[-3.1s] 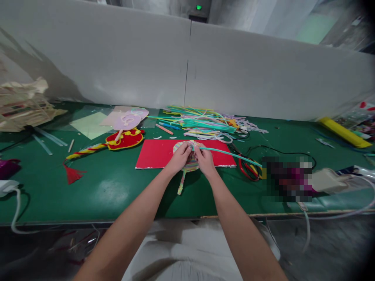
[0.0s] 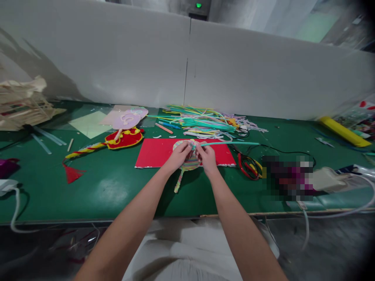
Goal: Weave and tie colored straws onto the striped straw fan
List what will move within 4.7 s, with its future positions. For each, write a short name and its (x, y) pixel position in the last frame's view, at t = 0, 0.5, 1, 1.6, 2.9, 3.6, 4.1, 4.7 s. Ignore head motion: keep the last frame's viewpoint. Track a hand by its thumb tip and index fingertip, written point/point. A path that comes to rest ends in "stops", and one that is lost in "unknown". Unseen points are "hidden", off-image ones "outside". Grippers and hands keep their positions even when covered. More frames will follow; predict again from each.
teal flexible straw: (224, 143) (217, 138) (209, 141) (210, 141) (216, 141) (212, 148) (203, 153) (186, 154)
left hand: (193, 145)/(191, 151) (189, 145)/(188, 150) (186, 146)/(187, 150) (189, 146)/(186, 151) (192, 147)/(190, 153) (189, 144)/(189, 145) (181, 138)/(183, 138) (187, 143)/(189, 140)
right hand: (198, 144)/(198, 151) (192, 146)/(192, 149) (191, 149)/(190, 150) (191, 149)/(192, 152) (195, 145)/(195, 152) (197, 144)/(193, 141) (206, 140)/(198, 147) (195, 145)/(195, 146)

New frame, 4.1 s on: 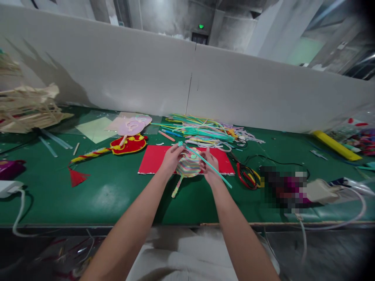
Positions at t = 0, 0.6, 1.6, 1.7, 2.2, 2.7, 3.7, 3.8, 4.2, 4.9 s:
teal flexible straw: (205, 162) (188, 162) (196, 155) (199, 151) (197, 148) (185, 146) (182, 146) (182, 144) (191, 138) (175, 157)
left hand: (185, 146)/(186, 147) (190, 152)/(192, 148) (193, 158)/(194, 156) (191, 152)/(191, 147) (195, 148)/(195, 151) (193, 154)/(192, 157) (191, 156)/(188, 161) (191, 156)/(189, 160) (190, 152)/(193, 155) (186, 157)/(192, 157)
right hand: (208, 149)/(200, 155) (197, 154)/(197, 155) (209, 149)/(209, 149) (212, 147)/(212, 147) (203, 150)/(203, 152) (199, 153)/(199, 154) (196, 156)/(197, 158) (196, 156)/(197, 158) (201, 154)/(202, 155) (197, 157)/(196, 157)

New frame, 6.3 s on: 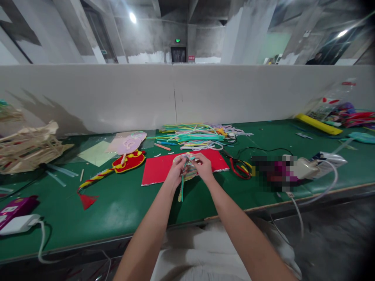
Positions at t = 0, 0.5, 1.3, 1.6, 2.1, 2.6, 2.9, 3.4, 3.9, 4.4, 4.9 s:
teal flexible straw: (183, 178) (181, 177) (182, 178) (181, 179) (181, 177) (182, 178) (183, 179) (182, 182) (195, 177) (190, 181) (189, 182)
left hand: (188, 159)/(186, 160) (190, 162)/(188, 161) (193, 162)/(193, 164) (190, 159)/(189, 163) (189, 159)/(188, 163) (189, 159)/(189, 162) (191, 158)/(191, 164) (190, 159)/(191, 167) (188, 158)/(190, 162) (191, 161)/(192, 165) (189, 158)/(191, 159)

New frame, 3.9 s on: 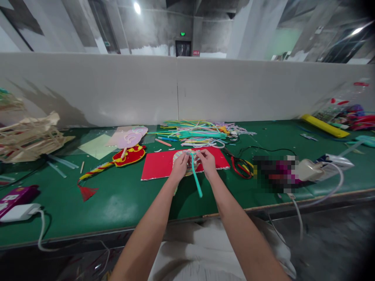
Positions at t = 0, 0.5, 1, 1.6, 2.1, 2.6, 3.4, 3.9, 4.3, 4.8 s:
teal flexible straw: (195, 174) (190, 177) (188, 178) (188, 178) (190, 177) (185, 178) (195, 173) (184, 174) (186, 168) (182, 159)
left hand: (189, 154)/(191, 159) (191, 158)/(192, 161) (189, 155)/(192, 156) (191, 156)/(189, 161) (191, 157)/(193, 159) (189, 157)/(190, 162) (195, 157)/(193, 156) (193, 157)/(194, 160) (194, 160)/(194, 162) (184, 154)/(185, 151)

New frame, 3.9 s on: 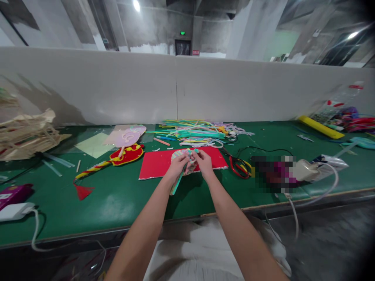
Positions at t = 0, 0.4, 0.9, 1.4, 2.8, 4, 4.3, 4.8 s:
teal flexible straw: (182, 173) (184, 168) (181, 159) (179, 148) (178, 173) (190, 157) stops
left hand: (192, 157)/(192, 159) (192, 159)/(192, 161) (182, 153)/(183, 150) (184, 154)/(185, 154) (187, 155)/(185, 158) (188, 156)/(190, 157) stops

